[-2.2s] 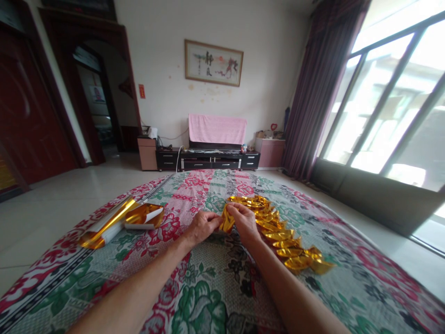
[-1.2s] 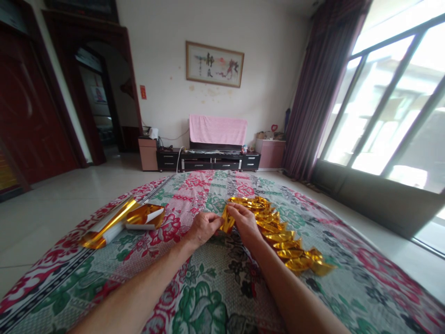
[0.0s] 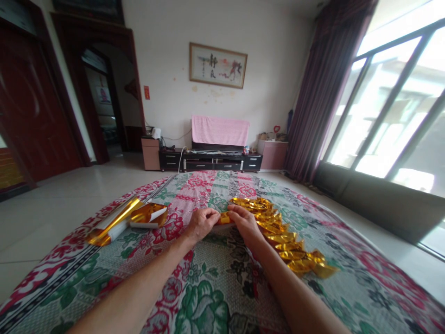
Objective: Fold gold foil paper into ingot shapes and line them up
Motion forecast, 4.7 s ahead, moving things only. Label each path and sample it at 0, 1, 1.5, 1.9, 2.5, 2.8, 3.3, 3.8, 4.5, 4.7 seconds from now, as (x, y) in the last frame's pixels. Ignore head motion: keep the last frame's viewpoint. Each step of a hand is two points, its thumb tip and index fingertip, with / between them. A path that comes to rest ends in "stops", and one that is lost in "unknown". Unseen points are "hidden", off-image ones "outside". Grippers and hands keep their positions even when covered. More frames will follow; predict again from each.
gold foil paper sheet with white back: (224, 221) (220, 230) (218, 226) (218, 224) (218, 226) (218, 229) (220, 217) (223, 218) stops
right hand: (230, 211)/(227, 208) (223, 220)/(219, 221) (226, 218)/(223, 224) (228, 216)/(223, 218) (228, 217)/(223, 218) (226, 218)/(222, 219) (227, 215)/(221, 212) (226, 216)/(223, 215) (224, 219)/(225, 220) (225, 218)/(224, 213)

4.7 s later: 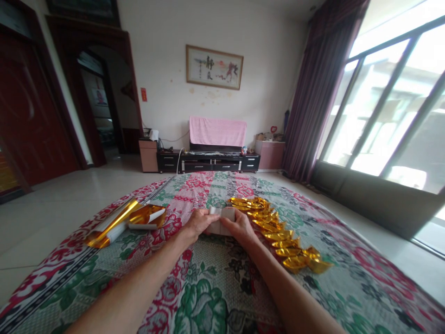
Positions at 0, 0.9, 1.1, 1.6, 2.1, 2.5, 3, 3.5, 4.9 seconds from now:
gold foil paper sheet with white back: (221, 221) (216, 220) (216, 220) (219, 221) (219, 223) (218, 226) (218, 228) stops
left hand: (221, 214)/(220, 217) (217, 212)/(216, 216) (217, 213)/(217, 216) (219, 215)/(221, 214) (220, 218)/(221, 220) (217, 222)/(216, 203) (217, 222)/(221, 215) (213, 220)/(218, 221) (216, 231)/(222, 231)
right hand: (222, 217)/(222, 212) (222, 214)/(222, 214) (222, 214)/(221, 215) (221, 217)/(223, 206) (223, 215)/(222, 206) (223, 217)/(223, 208) (222, 225)/(215, 224) (221, 225)/(216, 227) (223, 229)/(219, 228)

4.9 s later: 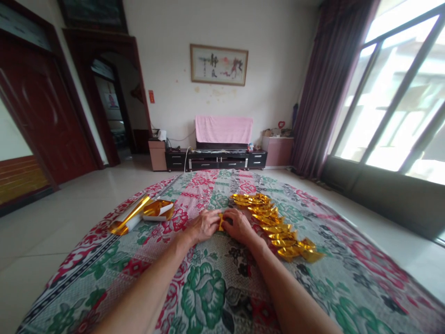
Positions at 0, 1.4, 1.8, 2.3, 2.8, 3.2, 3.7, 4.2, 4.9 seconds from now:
left hand: (218, 224)/(223, 224) (219, 224)/(225, 225) (218, 224)/(226, 223) (218, 224)/(224, 222) (217, 224)/(224, 218) (215, 224)/(220, 209) (208, 214)/(210, 217) (210, 213)/(209, 214) (210, 213)/(214, 209)
right hand: (224, 222)/(221, 221) (228, 210)/(227, 214) (225, 216)/(224, 209) (226, 224)/(227, 208) (232, 219)/(228, 207) (222, 223)/(217, 223) (216, 229)/(217, 229) (220, 224)/(216, 227) (220, 224)/(215, 225)

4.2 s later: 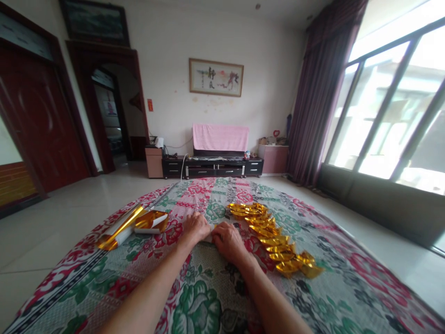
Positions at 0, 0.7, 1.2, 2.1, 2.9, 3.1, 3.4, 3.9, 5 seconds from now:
left hand: (206, 224)/(204, 225) (206, 225)/(210, 219) (208, 227)/(214, 227) (209, 229)/(214, 231) (209, 229)/(214, 234) stops
right hand: (216, 236)/(212, 239) (216, 236)/(211, 237) (216, 236)/(210, 237) (218, 234)/(213, 236) (219, 226)/(214, 229) stops

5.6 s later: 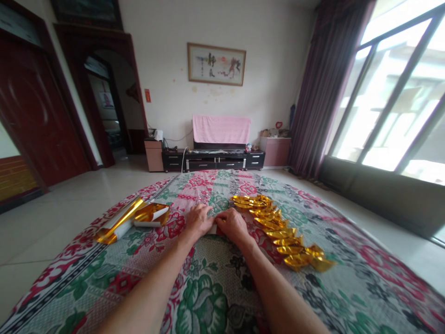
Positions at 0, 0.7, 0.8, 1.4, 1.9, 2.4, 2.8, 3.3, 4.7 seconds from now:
left hand: (212, 217)/(212, 208) (212, 217)/(206, 206) (213, 219)/(207, 207) (214, 220)/(207, 208) (213, 219)/(215, 216) (200, 230)/(214, 225) (207, 229)/(213, 226) (205, 229)/(213, 225) (212, 228)/(213, 227)
right hand: (219, 219)/(216, 220) (219, 219)/(216, 220) (219, 218)/(217, 220) (220, 216)/(220, 218) (220, 221)/(216, 222) (220, 221)/(216, 223) (218, 226)/(217, 224) (218, 227)/(217, 225) (217, 232)/(217, 227)

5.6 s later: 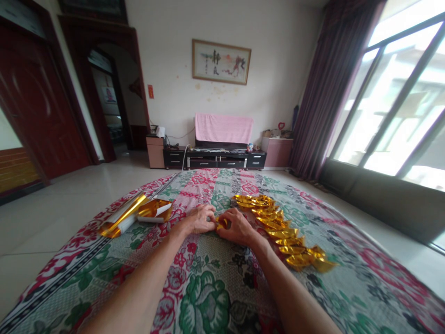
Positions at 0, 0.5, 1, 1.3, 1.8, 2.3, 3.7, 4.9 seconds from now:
left hand: (213, 225)/(215, 225) (213, 225)/(215, 225) (213, 225)/(215, 225) (213, 225)/(214, 225) (214, 226)/(215, 223) (215, 227)/(214, 225) (214, 223)/(215, 216) (212, 222)/(212, 221)

